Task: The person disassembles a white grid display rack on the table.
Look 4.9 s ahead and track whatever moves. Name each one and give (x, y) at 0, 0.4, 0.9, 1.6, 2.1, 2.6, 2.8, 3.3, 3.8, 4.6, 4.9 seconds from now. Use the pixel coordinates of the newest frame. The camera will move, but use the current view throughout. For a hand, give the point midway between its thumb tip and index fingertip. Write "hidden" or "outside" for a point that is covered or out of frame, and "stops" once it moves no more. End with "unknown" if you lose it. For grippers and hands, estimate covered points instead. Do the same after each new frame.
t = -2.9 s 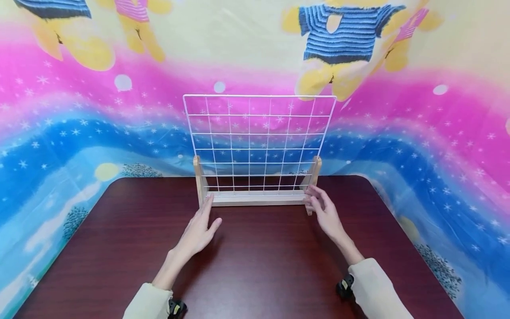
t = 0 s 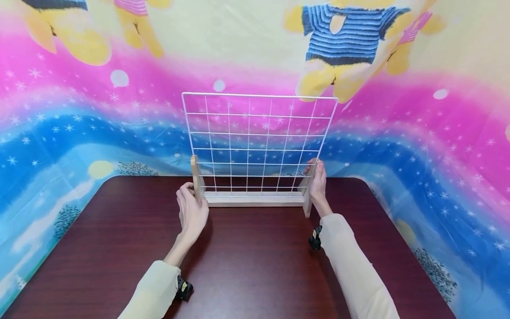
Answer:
left hand: (199, 191) (214, 177) (224, 173) (226, 171) (229, 168) stops

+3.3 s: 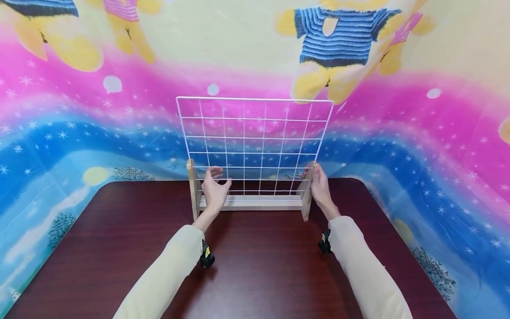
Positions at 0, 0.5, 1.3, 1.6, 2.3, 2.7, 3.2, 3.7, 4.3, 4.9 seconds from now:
white wire grid panel: (253, 153) (253, 154) (254, 154) (254, 152) (254, 145) (254, 141) (255, 136) (254, 130) (257, 127) (255, 124)
left hand: (228, 173) (228, 174) (228, 174) (228, 173) (227, 169) (226, 163) (227, 158) (226, 155) (227, 151) (225, 149)

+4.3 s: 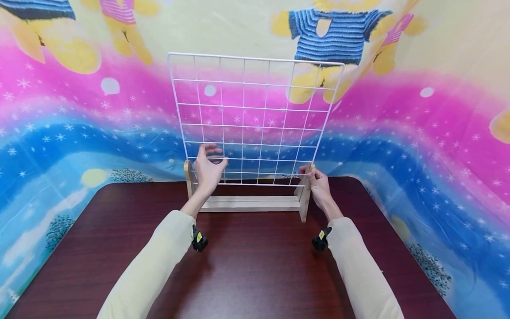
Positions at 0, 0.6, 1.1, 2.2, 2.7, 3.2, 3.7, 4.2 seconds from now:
white wire grid panel: (253, 127) (251, 124) (251, 121) (249, 105) (251, 102) (252, 98) (252, 91) (245, 93)
left hand: (224, 152) (223, 150) (222, 147) (220, 134) (220, 131) (220, 127) (218, 122) (213, 125)

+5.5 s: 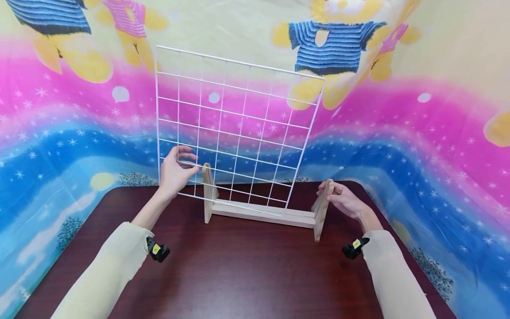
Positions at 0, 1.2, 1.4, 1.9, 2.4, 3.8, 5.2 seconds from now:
white wire grid panel: (238, 136) (243, 167) (242, 174) (243, 186) (241, 192) (242, 211) (242, 231)
wooden rack base: (262, 214) (275, 211) (278, 212) (285, 214) (286, 214) (300, 222) (320, 232)
left hand: (197, 158) (199, 176) (201, 179) (200, 187) (197, 192) (205, 200) (209, 214)
right hand: (325, 193) (339, 203) (343, 204) (351, 211) (352, 209) (366, 221) (388, 245)

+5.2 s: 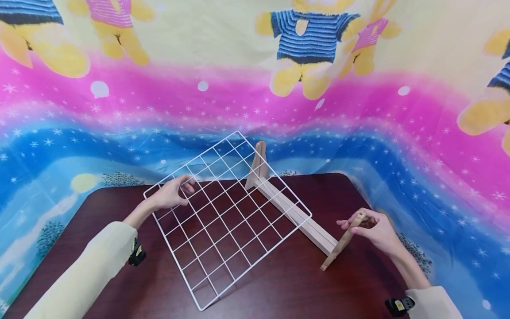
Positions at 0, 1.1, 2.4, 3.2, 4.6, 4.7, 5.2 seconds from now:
white wire grid panel: (223, 211) (220, 223) (222, 232) stops
wooden rack base: (293, 214) (297, 211) (301, 212) stops
left hand: (192, 194) (195, 201) (200, 204) (203, 204) (204, 244) stops
right hand: (353, 227) (357, 226) (358, 231) (358, 234) (353, 235) stops

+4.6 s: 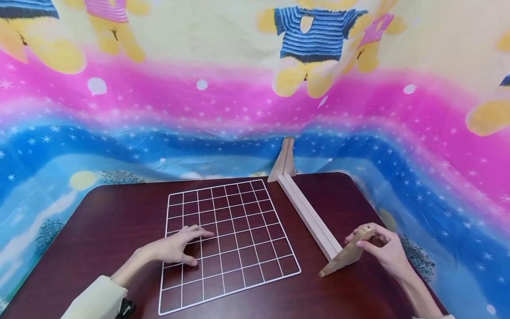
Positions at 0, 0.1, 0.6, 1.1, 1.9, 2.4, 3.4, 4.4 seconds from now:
left hand: (206, 249) (207, 252) (205, 251) (206, 249) (207, 239) (207, 237) stops

